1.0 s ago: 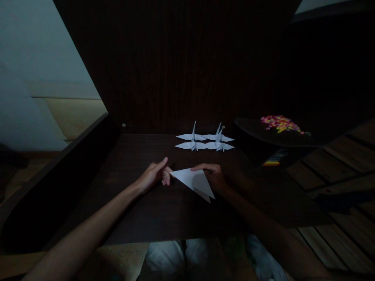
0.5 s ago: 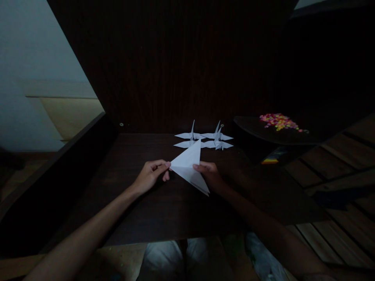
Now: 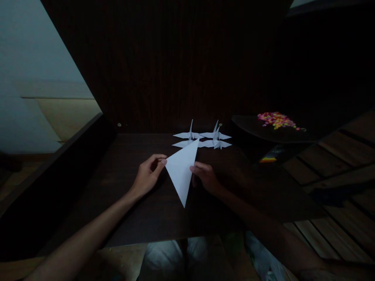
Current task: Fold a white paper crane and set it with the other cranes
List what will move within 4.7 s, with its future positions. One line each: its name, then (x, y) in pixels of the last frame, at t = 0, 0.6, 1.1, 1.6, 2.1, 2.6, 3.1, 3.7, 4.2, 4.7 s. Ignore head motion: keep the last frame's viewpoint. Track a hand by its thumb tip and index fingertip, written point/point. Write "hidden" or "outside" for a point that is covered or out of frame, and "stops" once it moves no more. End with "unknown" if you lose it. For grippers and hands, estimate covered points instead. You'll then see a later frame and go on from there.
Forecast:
white origami paper: (183, 168) (179, 185) (183, 171) (186, 166) (181, 161) (176, 170) (173, 176) (175, 183) (178, 181) (182, 181)
left hand: (166, 161)/(167, 161) (182, 190)/(181, 165) (167, 171)/(166, 164) (158, 163)/(155, 164) (147, 168)/(149, 171) (166, 175)/(168, 171) (161, 186)/(168, 166) (164, 184)/(149, 152) (166, 192)/(144, 157) (162, 176)/(133, 148)
right hand: (191, 167)/(193, 177) (180, 180)/(184, 187) (194, 167)/(198, 176) (199, 159)/(201, 167) (194, 164)/(198, 169) (193, 164)/(196, 170) (194, 173)/(199, 178) (197, 176)/(197, 176) (195, 168)/(195, 172) (195, 164)/(197, 168)

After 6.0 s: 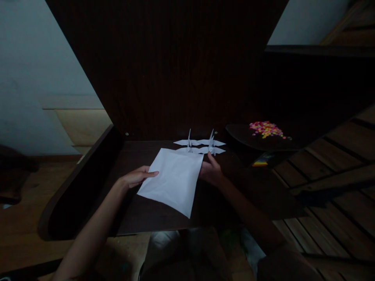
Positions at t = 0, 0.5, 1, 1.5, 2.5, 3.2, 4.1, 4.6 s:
white origami paper: (173, 179) (175, 180) (173, 178) (173, 175) (170, 173) (166, 175) (161, 174) (167, 173)
left hand: (160, 174)/(160, 177) (167, 179)/(156, 157) (167, 180)/(162, 161) (166, 176)/(166, 162) (166, 177)/(154, 162) (165, 176)/(151, 164) (149, 167)/(141, 161) (160, 178)/(159, 175)
right hand: (207, 151)/(188, 166) (188, 175)/(189, 170) (187, 177)/(188, 171) (186, 182)/(186, 180) (183, 184)/(181, 182) (182, 188)/(175, 182) (175, 183)/(172, 179) (176, 184)/(175, 184)

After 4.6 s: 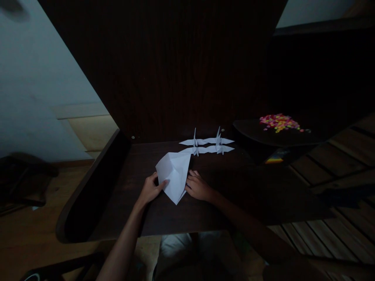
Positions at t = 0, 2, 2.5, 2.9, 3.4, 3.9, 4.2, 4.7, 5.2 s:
white origami paper: (174, 175) (178, 176) (179, 186) (178, 186) (178, 186) (178, 186) (179, 187) (178, 184) (178, 182)
left hand: (167, 181)/(166, 177) (169, 185)/(170, 181) (168, 196)/(175, 189) (165, 189)/(168, 174) (171, 203)/(175, 191) (175, 188)/(178, 176) (175, 195)/(180, 179) (176, 196)/(180, 178) (173, 191)/(180, 180)
right hand: (184, 185)/(183, 185) (187, 169)/(186, 171) (185, 181)/(181, 175) (186, 198)/(179, 179) (181, 192)/(178, 177) (176, 197)/(175, 177) (180, 199)/(180, 177) (185, 193)/(181, 174) (183, 195)/(181, 174)

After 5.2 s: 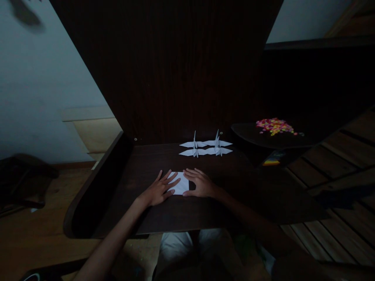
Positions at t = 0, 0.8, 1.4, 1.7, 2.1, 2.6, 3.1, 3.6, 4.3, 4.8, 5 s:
left hand: (174, 191)/(181, 180) (172, 177)/(176, 167) (175, 178)/(178, 170) (175, 177)/(180, 173) (178, 183)/(182, 174) (179, 194)/(181, 174) (176, 183)/(178, 184) (174, 182)/(180, 169) (176, 177)/(177, 166) (178, 175)/(180, 169) (180, 176)/(183, 171)
right hand: (183, 195)/(181, 175) (176, 186)/(175, 174) (179, 180)/(176, 175) (184, 176)/(178, 175) (189, 177)/(183, 175) (192, 186)/(187, 175) (191, 180)/(187, 177) (193, 178)/(187, 172) (190, 173)/(186, 171) (189, 177)/(190, 178) (188, 176)/(192, 181)

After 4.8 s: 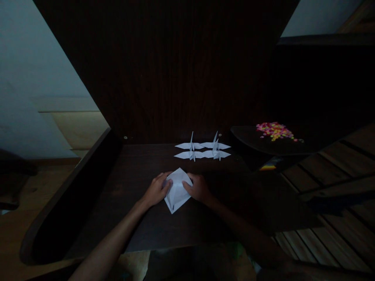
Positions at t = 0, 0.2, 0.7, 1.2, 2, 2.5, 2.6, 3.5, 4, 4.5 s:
white origami paper: (178, 190) (177, 193) (181, 194) (183, 194) (182, 191) (182, 189) (182, 189) (178, 185) (176, 184) (175, 182)
left hand: (172, 180)/(175, 173) (174, 182)/(177, 176) (179, 191)/(179, 173) (181, 203)/(181, 174) (177, 196)/(185, 188) (175, 193)/(182, 182) (175, 193)/(183, 181) (168, 190)/(181, 184) (168, 189)/(176, 193) (180, 202)/(179, 197)
right hand: (184, 182)/(185, 183) (183, 182)/(187, 187) (182, 178)/(190, 188) (185, 175)/(193, 185) (190, 184)/(190, 185) (189, 183)/(189, 183) (189, 183)/(188, 183) (185, 186)/(184, 172) (185, 191)/(181, 182) (184, 190)/(182, 187)

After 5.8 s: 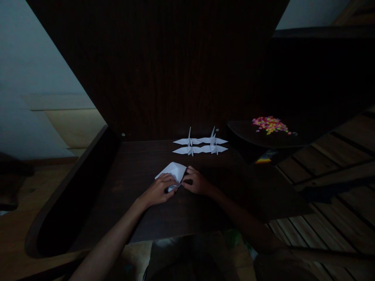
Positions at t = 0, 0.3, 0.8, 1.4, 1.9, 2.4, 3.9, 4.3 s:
left hand: (177, 189)/(180, 189) (178, 187)/(181, 186) (175, 183)/(180, 177) (172, 178)/(175, 167) (171, 181)/(176, 172) (170, 186)/(176, 176) (170, 185)/(169, 180) (171, 189)/(175, 179)
right hand: (182, 184)/(182, 185) (183, 185)/(181, 167) (186, 179)/(187, 179) (187, 177)/(182, 172) (188, 181)/(180, 178) (195, 189)/(187, 179) (177, 184)/(174, 180) (177, 184)/(171, 182)

